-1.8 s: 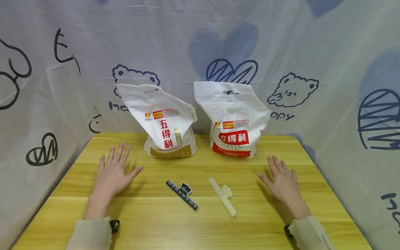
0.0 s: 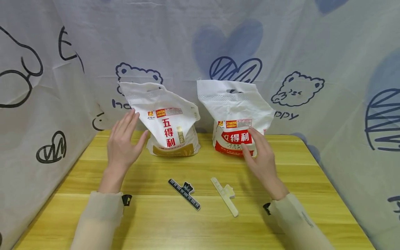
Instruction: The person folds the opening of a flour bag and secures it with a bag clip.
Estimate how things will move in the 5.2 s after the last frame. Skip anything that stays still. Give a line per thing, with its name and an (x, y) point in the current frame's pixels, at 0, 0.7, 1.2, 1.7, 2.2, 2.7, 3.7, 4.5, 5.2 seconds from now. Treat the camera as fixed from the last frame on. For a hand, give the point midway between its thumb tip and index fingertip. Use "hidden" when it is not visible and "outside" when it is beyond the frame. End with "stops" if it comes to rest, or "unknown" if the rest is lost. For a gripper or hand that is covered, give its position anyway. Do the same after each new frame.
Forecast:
left hand: (145, 123) (155, 110) (159, 101) (165, 95) (171, 93) (168, 93) (160, 103) (156, 116) (160, 110)
right hand: (242, 136) (224, 124) (211, 116) (198, 112) (194, 108) (192, 107) (191, 114) (188, 121) (188, 116)

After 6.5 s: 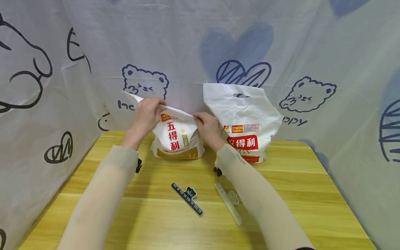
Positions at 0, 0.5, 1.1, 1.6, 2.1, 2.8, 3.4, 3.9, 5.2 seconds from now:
black piano-key bag clip: (188, 199) (188, 199) (188, 199) (188, 199) (188, 199) (188, 199) (188, 198) (189, 197) (188, 186)
right hand: (193, 117) (195, 118) (201, 130) (198, 148) (190, 163) (187, 178) (187, 186) (187, 184) (188, 175)

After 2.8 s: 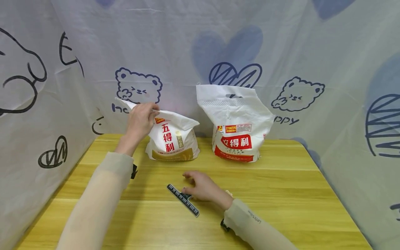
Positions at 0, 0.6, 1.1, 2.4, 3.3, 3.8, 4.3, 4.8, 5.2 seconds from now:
black piano-key bag clip: (184, 199) (183, 199) (185, 198) (183, 187) (184, 157) (186, 142) (186, 132) (185, 126) (183, 119)
right hand: (182, 180) (183, 187) (183, 185) (183, 176) (188, 151) (191, 138) (190, 131) (189, 125) (188, 120)

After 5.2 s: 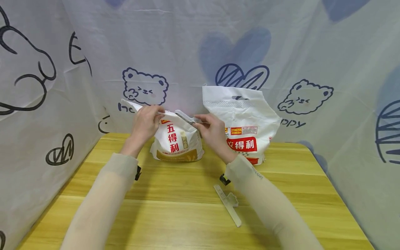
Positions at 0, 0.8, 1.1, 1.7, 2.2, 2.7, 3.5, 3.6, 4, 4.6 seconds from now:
black piano-key bag clip: (189, 120) (186, 114) (184, 113) (181, 116) (181, 117) (181, 116) (186, 115) stops
left hand: (164, 114) (164, 113) (165, 113) (165, 112) (164, 110) (165, 110) (164, 110) (164, 111) (170, 114) (194, 113)
right hand: (193, 121) (189, 112) (188, 111) (185, 117) (183, 117) (183, 118) (191, 117) (195, 118) (208, 122) (240, 124)

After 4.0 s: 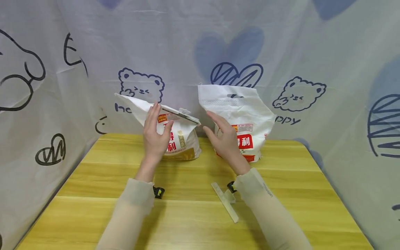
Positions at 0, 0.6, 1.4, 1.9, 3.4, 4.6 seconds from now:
left hand: (167, 113) (190, 112) (216, 100) (231, 94) (233, 102) (229, 108)
right hand: (204, 120) (235, 121) (265, 112) (266, 112) (263, 117) (264, 124)

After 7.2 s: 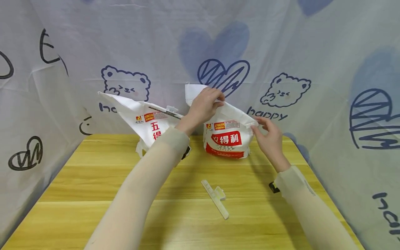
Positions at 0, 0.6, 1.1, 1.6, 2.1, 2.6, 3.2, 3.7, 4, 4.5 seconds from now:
cream bag clip: (216, 198) (216, 198) (216, 198) (216, 198) (216, 198) (216, 198) (217, 198) (218, 192) (219, 190) (220, 181)
right hand: (250, 122) (244, 132) (229, 151) (218, 167) (214, 177) (215, 186) (215, 185) (216, 181) (217, 177) (221, 172)

